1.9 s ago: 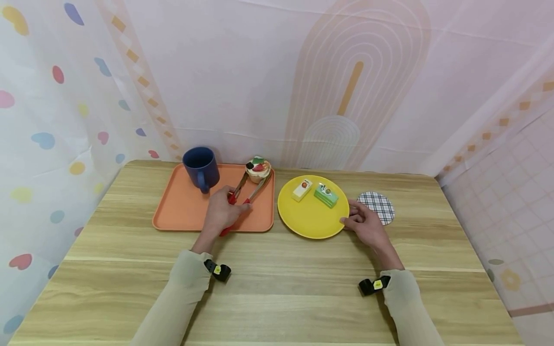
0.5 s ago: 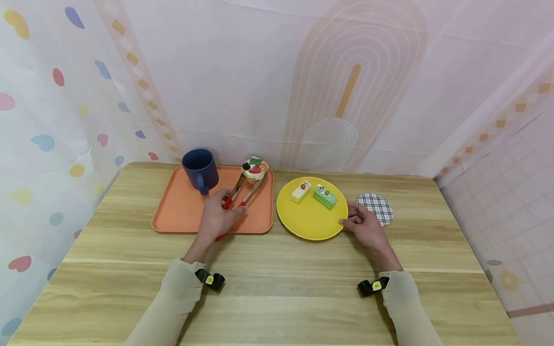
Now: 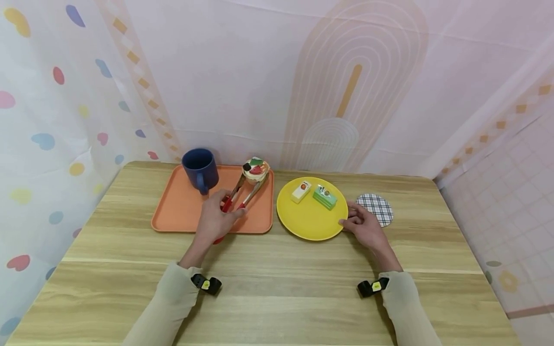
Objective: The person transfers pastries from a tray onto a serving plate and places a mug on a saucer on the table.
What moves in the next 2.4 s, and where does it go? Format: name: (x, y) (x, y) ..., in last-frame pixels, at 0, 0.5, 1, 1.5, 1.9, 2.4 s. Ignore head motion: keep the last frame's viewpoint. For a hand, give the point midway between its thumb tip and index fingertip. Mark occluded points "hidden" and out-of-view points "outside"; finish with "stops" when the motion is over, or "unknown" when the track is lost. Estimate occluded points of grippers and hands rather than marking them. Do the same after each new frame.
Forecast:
metal tongs with red handles: (235, 201) (237, 201) (240, 202) (248, 205) (253, 208) (263, 212)
round fruit tart: (255, 170) (259, 170) (263, 169) (272, 171) (280, 174) (292, 180)
left hand: (229, 202) (230, 203) (234, 203) (241, 206) (247, 209) (256, 214)

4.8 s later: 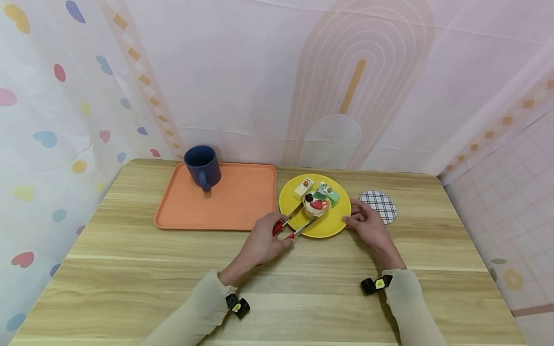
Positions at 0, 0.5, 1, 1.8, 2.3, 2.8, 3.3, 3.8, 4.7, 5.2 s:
metal tongs with red handles: (289, 227) (289, 227) (289, 228) (284, 228) (276, 230) (265, 229) (252, 226) (237, 224) (210, 226) (193, 229)
left hand: (279, 230) (278, 230) (276, 232) (271, 230) (266, 231) (257, 230) (243, 227) (229, 223) (203, 223) (186, 226)

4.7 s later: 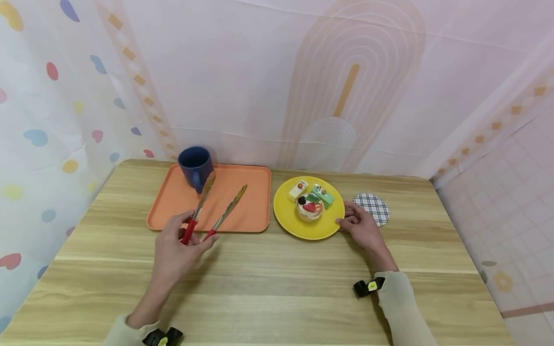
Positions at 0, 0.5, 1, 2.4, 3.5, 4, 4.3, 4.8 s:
metal tongs with red handles: (203, 227) (186, 230) (170, 234) (156, 245) stops
left hand: (196, 224) (179, 227) (162, 228) (147, 243) (148, 213) (154, 199) (157, 192) (162, 185)

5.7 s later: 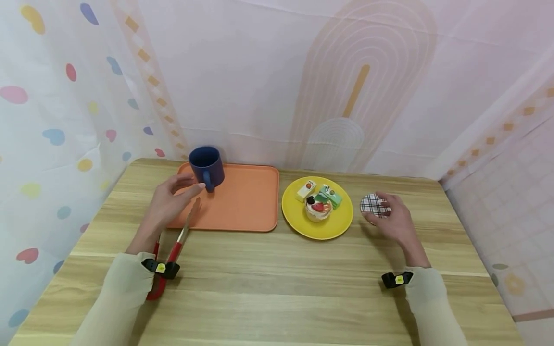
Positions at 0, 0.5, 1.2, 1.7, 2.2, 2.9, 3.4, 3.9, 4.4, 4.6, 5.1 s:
dark blue mug: (207, 166) (207, 166) (207, 166) (206, 166) (207, 166) (208, 166) (207, 164) (213, 160) (222, 161) (228, 161) (242, 162)
left hand: (187, 179) (194, 176) (203, 180) (202, 180) (203, 181) (199, 181) (197, 179) (203, 178) (211, 181) (216, 183) (229, 185)
right hand: (356, 202) (366, 205) (368, 211) stops

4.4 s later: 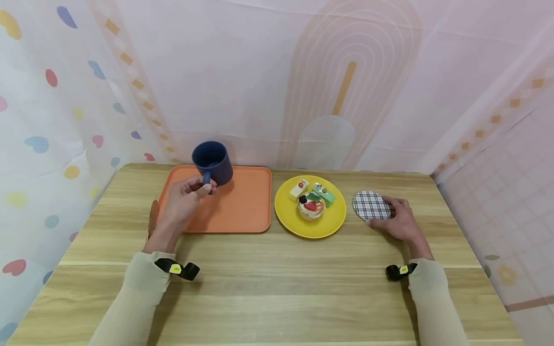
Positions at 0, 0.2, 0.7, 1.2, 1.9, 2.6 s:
dark blue mug: (212, 162) (218, 163) (232, 164) (245, 164) (265, 162) (282, 164)
left hand: (202, 184) (207, 185) (220, 187) (230, 187) (248, 185) (265, 186)

